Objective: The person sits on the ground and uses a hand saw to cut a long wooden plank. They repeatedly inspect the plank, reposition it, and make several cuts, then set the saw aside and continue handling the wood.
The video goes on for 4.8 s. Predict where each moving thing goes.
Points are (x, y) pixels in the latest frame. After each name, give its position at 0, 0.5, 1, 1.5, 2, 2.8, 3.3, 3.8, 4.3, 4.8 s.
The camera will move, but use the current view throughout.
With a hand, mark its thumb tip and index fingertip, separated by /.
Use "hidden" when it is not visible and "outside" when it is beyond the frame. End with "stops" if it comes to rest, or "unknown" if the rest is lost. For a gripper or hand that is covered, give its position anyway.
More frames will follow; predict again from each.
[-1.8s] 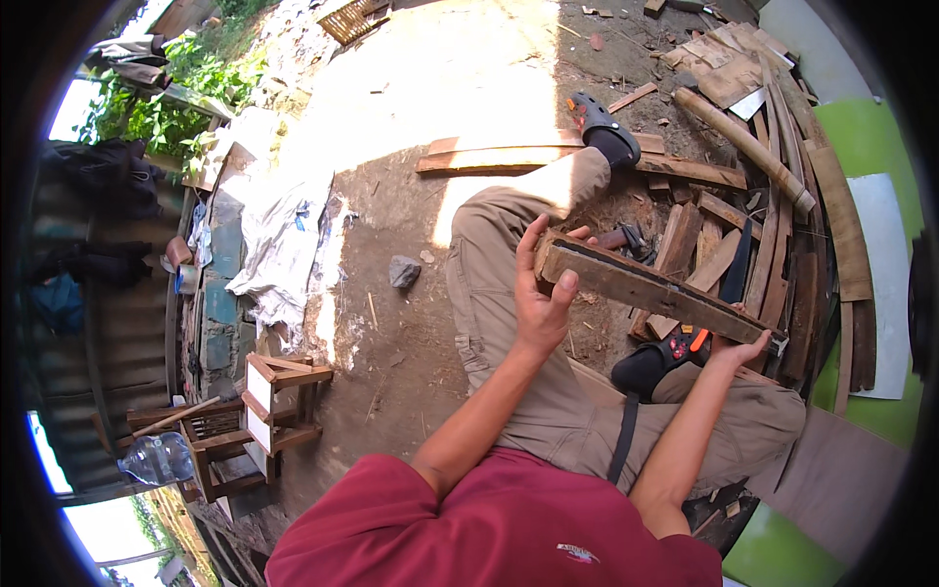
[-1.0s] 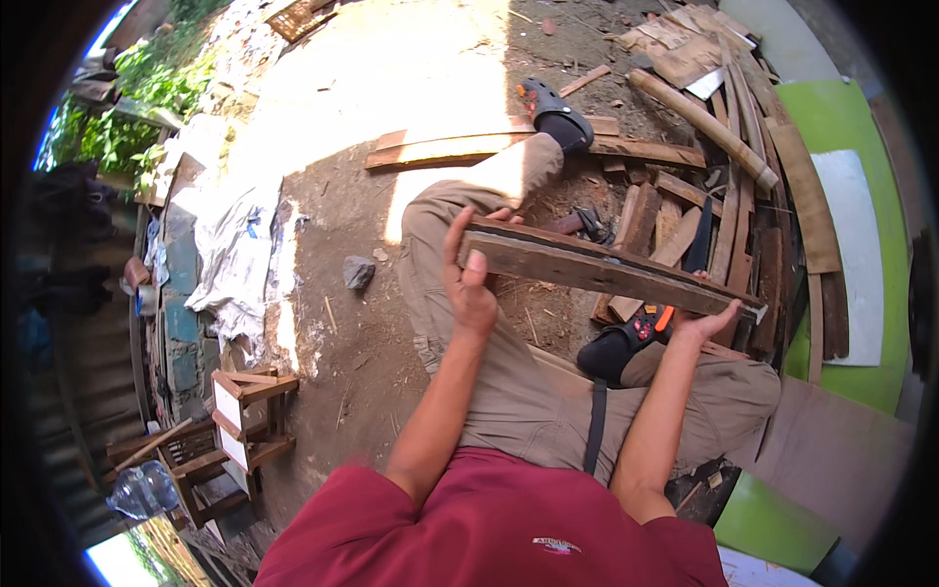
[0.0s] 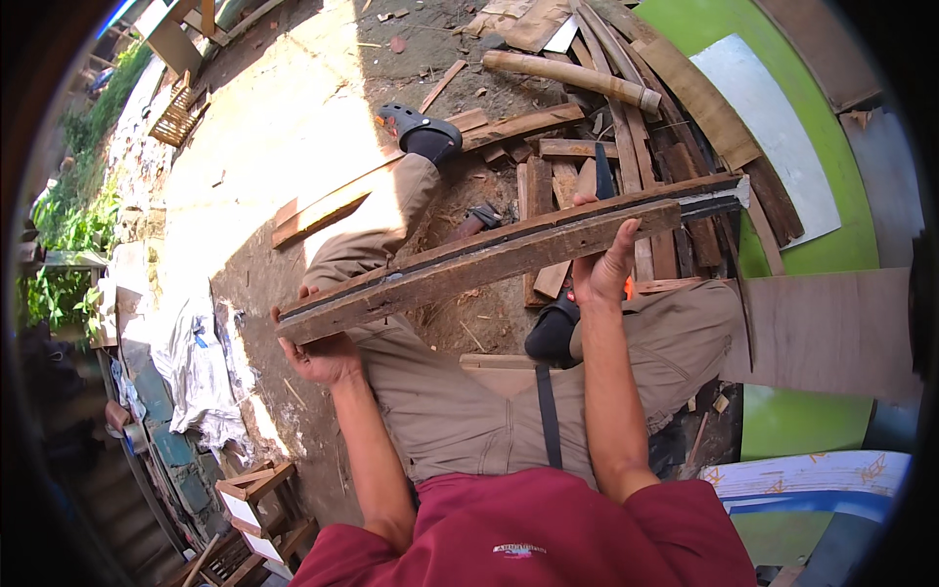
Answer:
pair of long dark wooden planks: (506, 252) (502, 252) (520, 257) (513, 279) (542, 295) (491, 312) (438, 300) (486, 294) (491, 302) (484, 265)
left hand: (280, 338)/(276, 305) (258, 347)/(249, 312) (242, 364)/(228, 328) (244, 381)/(220, 347) (241, 378)/(222, 356) (236, 357)/(223, 343) (264, 382)/(224, 339) (259, 371)/(236, 307) (264, 373)/(234, 316) (268, 351)/(254, 300)
right hand: (638, 223)/(603, 196) (642, 219)/(604, 186) (652, 244)/(619, 181) (685, 289)/(678, 191) (699, 326)/(697, 207) (707, 348)/(724, 220) (707, 308)/(700, 190) (689, 329)/(701, 204) (691, 340)/(707, 205) (681, 251)/(650, 176)

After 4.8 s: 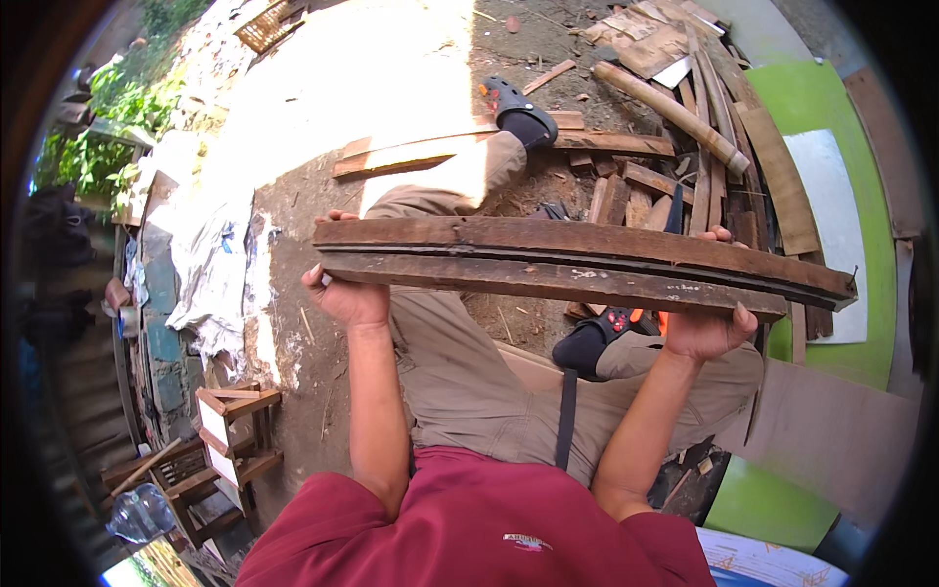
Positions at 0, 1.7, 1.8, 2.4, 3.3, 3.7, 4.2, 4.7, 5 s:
pair of long dark wooden planks: (584, 264) (518, 276) (513, 276) (525, 281) (525, 264) (538, 265) (534, 275) (533, 271) (555, 269)
left hand: (318, 275)/(318, 218) (298, 239)/(325, 237) (288, 234)/(317, 238) (306, 200)/(317, 220) (343, 213)/(365, 200) (353, 225)/(381, 217) (365, 248)/(372, 243) (372, 248)/(378, 218) (407, 270)/(414, 208)
right hand: (746, 313)/(739, 238) (638, 274)/(612, 250) (625, 278)/(600, 258) (662, 312)/(645, 301) (644, 282)/(628, 281) (621, 272)/(617, 275) (614, 271)/(619, 297) (624, 269)/(625, 284) (653, 272)/(639, 273)

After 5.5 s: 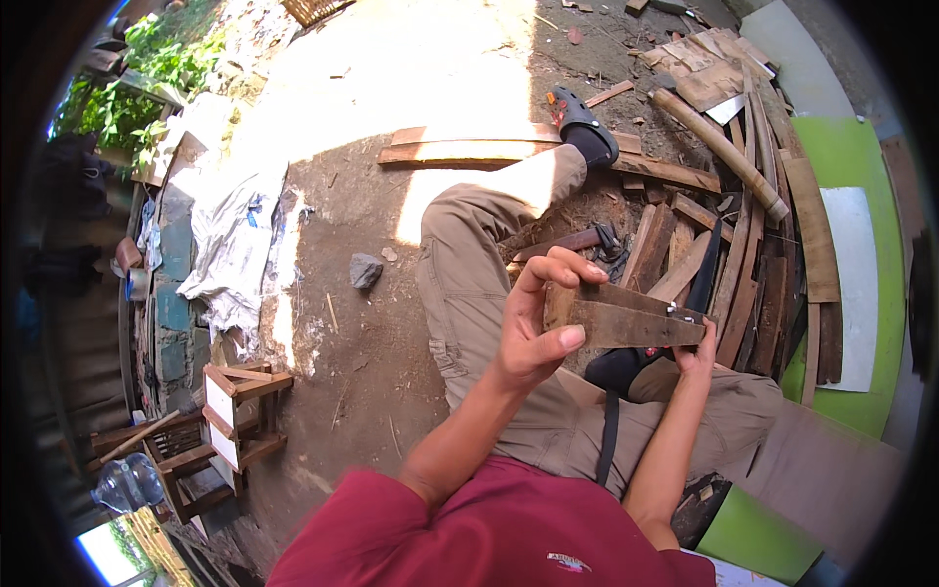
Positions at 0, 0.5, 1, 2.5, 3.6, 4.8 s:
pair of long dark wooden planks: (643, 318) (639, 335) (604, 319) (633, 302) (633, 322) (625, 314)
left hand: (577, 338)/(567, 279) (575, 353)/(543, 313) (477, 324)/(457, 270) (393, 253)/(415, 266) (396, 257)/(425, 275) (431, 272)/(432, 264)
right hand: (703, 315)/(691, 309) (703, 319)/(691, 313) (688, 315)/(682, 310) (724, 305)/(711, 295) (745, 360)/(715, 319) (739, 363)/(722, 312)

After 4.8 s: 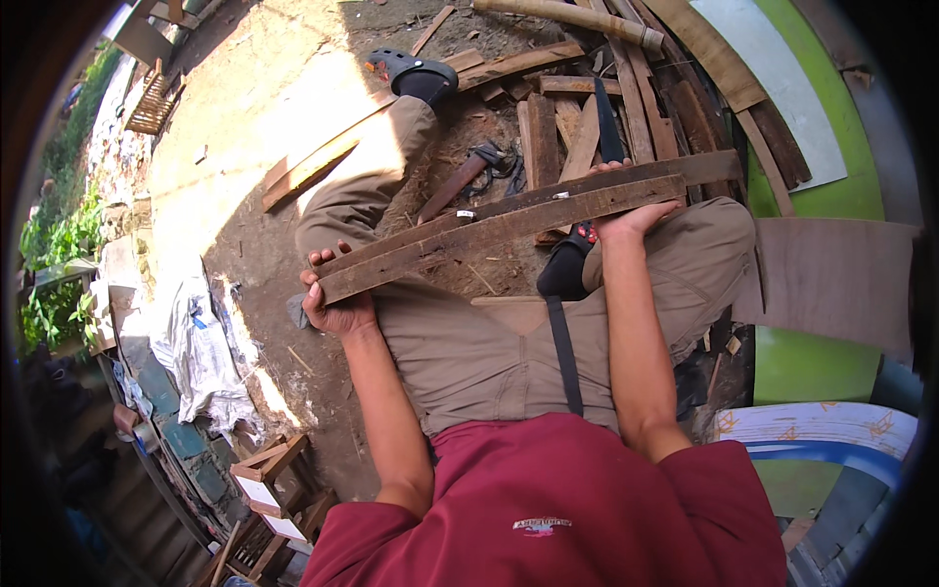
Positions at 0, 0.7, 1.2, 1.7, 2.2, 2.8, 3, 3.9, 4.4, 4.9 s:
pair of long dark wooden planks: (514, 220) (521, 224) (483, 238) (501, 232) (495, 229) (487, 220) (485, 218) (490, 216) (486, 214) (469, 219)
left hand: (317, 287)/(314, 279) (319, 286)/(317, 281) (264, 323)/(290, 276) (251, 340)/(312, 295) (259, 317)/(306, 290) (271, 277)/(286, 254) (270, 277)/(286, 257) (284, 272)/(294, 248) (286, 266)/(292, 238) (271, 282)/(295, 251)
right hand: (683, 205)/(633, 162) (685, 207)/(634, 176) (656, 176)/(633, 167) (655, 173)/(630, 167) (668, 178)/(624, 164) (671, 178)/(620, 160) (672, 176)/(621, 159) (685, 189)/(623, 158) (665, 165)/(623, 155) (654, 163)/(615, 160)

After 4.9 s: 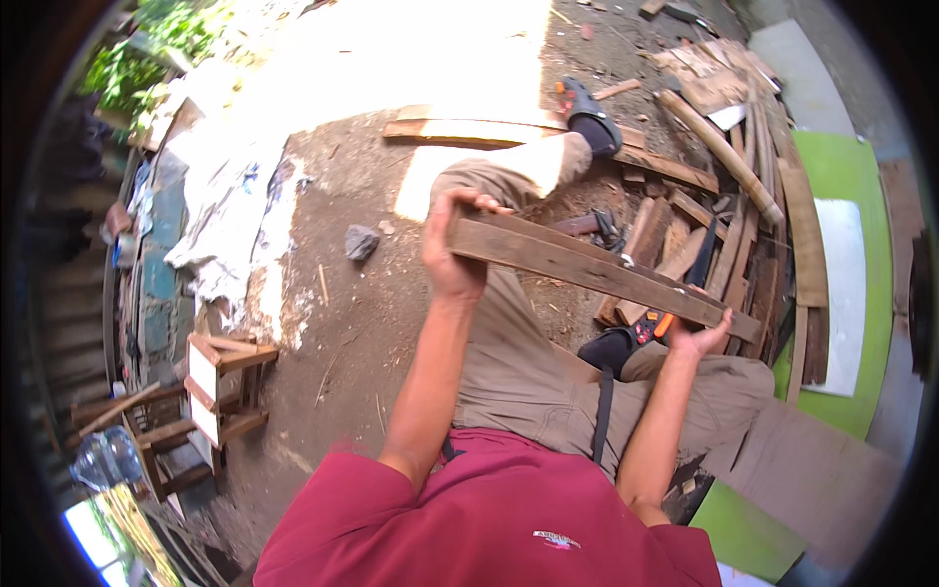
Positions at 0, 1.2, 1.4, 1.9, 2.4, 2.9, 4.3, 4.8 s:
pair of long dark wooden planks: (602, 271) (641, 283) (635, 282) (611, 286) (599, 283) (562, 221) (559, 215) (554, 208)
left hand: (423, 207)/(470, 199) (403, 216)/(417, 221) (407, 216)/(423, 221) (387, 230)/(475, 232) (406, 238)/(504, 253) (170, 10)/outside (487, 14)/(601, 108) (490, 12)/(603, 98)
right hand: (730, 309)/(705, 290) (739, 331)/(710, 291) (741, 330)/(712, 291) (732, 322)/(709, 297) (691, 301)/(668, 281) (639, 288)/(612, 238) (600, 260)/(579, 266) (602, 262)/(582, 266)

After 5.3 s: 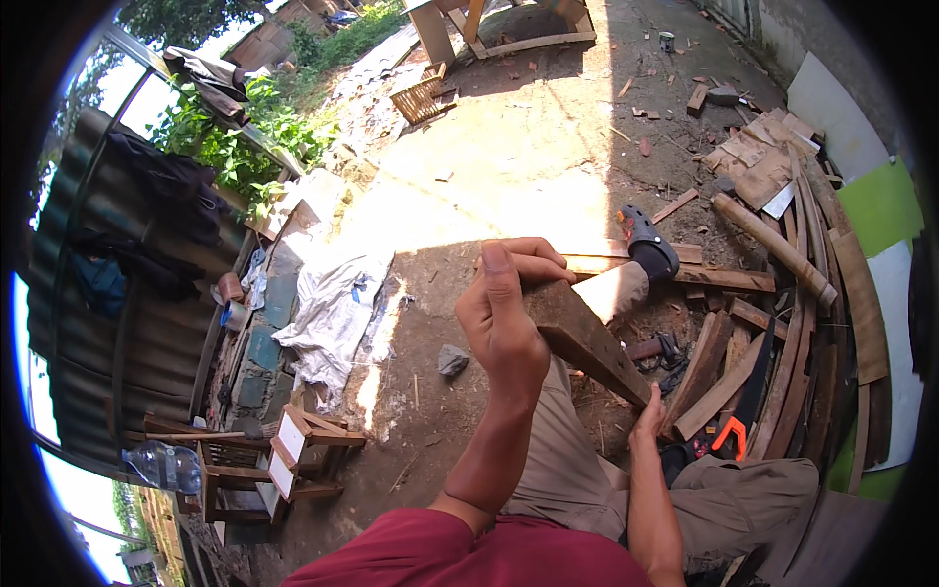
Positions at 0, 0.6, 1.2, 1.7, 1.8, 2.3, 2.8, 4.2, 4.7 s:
pair of long dark wooden planks: (594, 343) (575, 341) (553, 361) (617, 380) (641, 387) (634, 369) (621, 364) (640, 365) (622, 350)
left hand: (481, 254)/(561, 277) (452, 249)/(529, 273) (336, 294)/(410, 302) (409, 351)/(501, 374) (444, 364)/(543, 389) (440, 352)/(518, 288) (476, 338)/(501, 320) (610, 364)/(623, 348) (582, 334)/(592, 326)
right hand: (657, 383)/(641, 388) (653, 387)/(630, 395) (672, 380)/(639, 372) (735, 384)/(715, 364) (744, 387)/(723, 364) (743, 384)/(722, 362) (749, 381)/(735, 368) (725, 385)/(718, 370) (736, 422)/(732, 433)

